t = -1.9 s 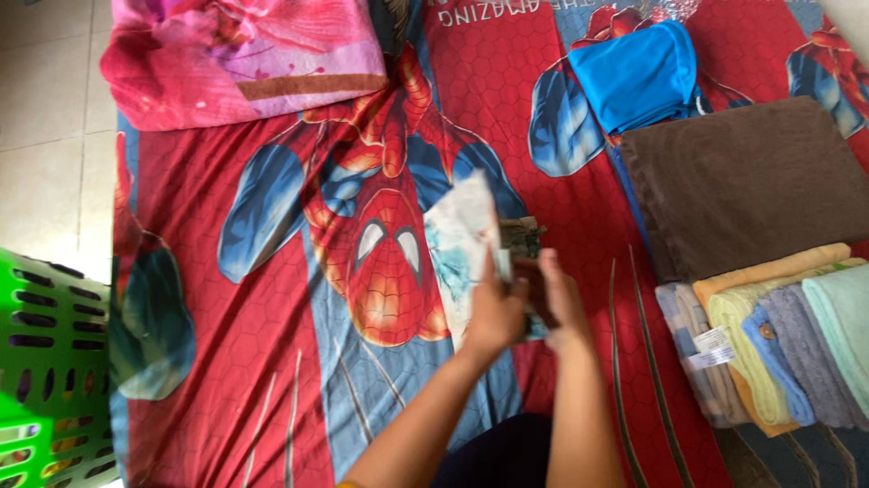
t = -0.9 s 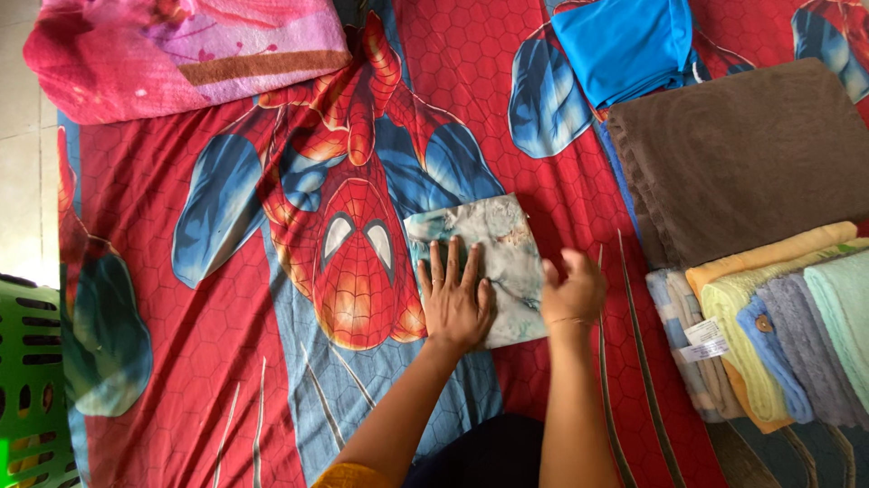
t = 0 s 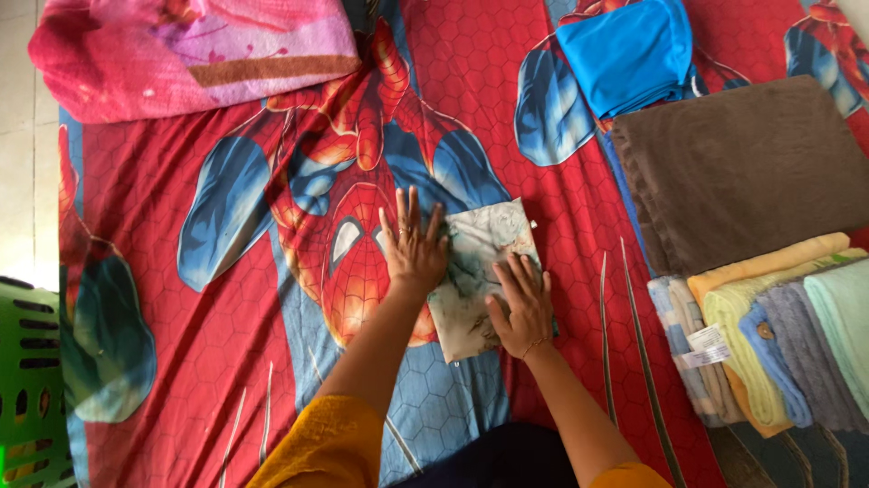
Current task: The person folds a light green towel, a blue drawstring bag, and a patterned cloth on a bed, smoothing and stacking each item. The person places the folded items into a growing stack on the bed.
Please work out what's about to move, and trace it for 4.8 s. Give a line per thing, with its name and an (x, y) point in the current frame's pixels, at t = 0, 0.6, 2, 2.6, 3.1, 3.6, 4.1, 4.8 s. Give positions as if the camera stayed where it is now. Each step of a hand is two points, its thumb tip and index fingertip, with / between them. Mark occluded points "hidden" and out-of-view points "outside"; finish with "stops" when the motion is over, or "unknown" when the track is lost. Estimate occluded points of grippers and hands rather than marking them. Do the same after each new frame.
grey and teal patterned cloth: (486, 281) (484, 279) (348, 383) (302, 409) (322, 374) (285, 413) (304, 399) (317, 411)
left hand: (449, 232)/(438, 195) (479, 227)/(477, 193) (300, 383)/(310, 375) (266, 427)/(254, 422) (242, 431)/(233, 422) (266, 421)/(241, 384) (262, 413)/(236, 381) outside/(277, 439)
right hand: (489, 298)/(498, 264) (482, 303)/(497, 264) (429, 353)/(427, 334) outside/(226, 424) (378, 342)/(399, 295) (273, 422)/(258, 380) (344, 354)/(354, 312) (351, 403)/(353, 362)

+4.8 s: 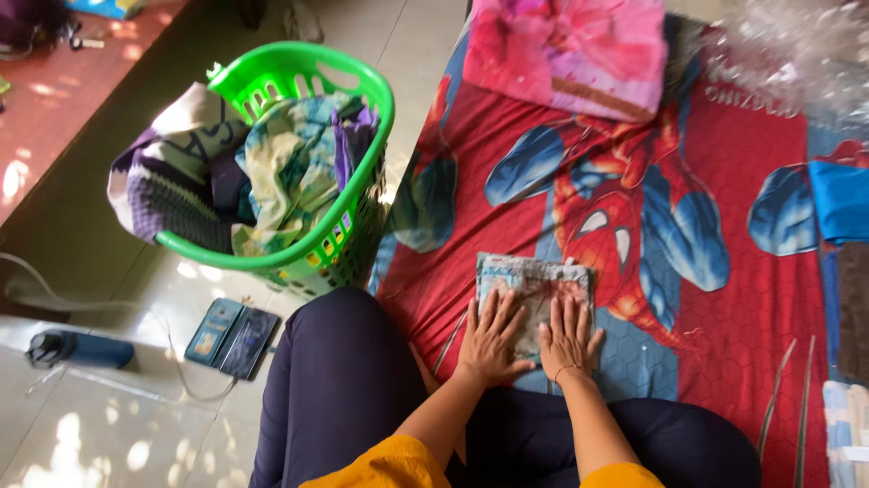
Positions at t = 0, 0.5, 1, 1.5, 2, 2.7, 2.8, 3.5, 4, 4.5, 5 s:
grey and teal patterned cloth: (534, 308) (542, 306) (555, 294) (612, 303) (596, 311) (727, 315) (756, 309) (855, 207) outside outside outside
left hand: (535, 359)/(522, 301) (539, 341)/(550, 306) (565, 328)/(573, 289) (582, 271)/(599, 283) (556, 275)/(570, 283) (600, 269)/(614, 279) (601, 272)/(603, 277) (674, 280)/(680, 252) (697, 262)/(708, 227) stops
right hand: (542, 323)/(558, 295) (589, 330)/(618, 306) (603, 338)/(617, 337) (652, 334)/(611, 316) (631, 348)/(607, 338) (762, 344)/(749, 322) (792, 340)/(787, 315) outside outside outside (851, 167)/outside

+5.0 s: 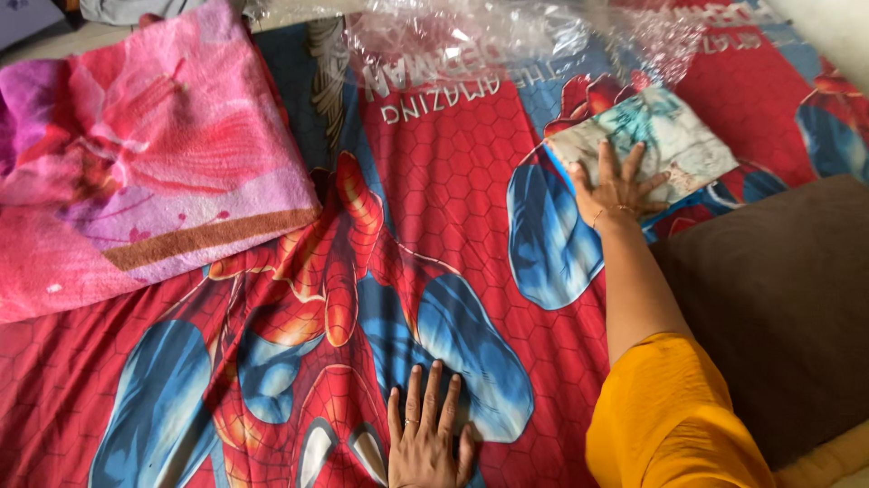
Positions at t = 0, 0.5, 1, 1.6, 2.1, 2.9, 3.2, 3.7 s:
left hand: (467, 429)/(452, 375) (463, 437)/(448, 382) outside/(401, 445) outside outside outside outside outside
right hand: (571, 165)/(603, 139) (515, 223)/(552, 182) outside/(420, 480) outside outside outside outside outside

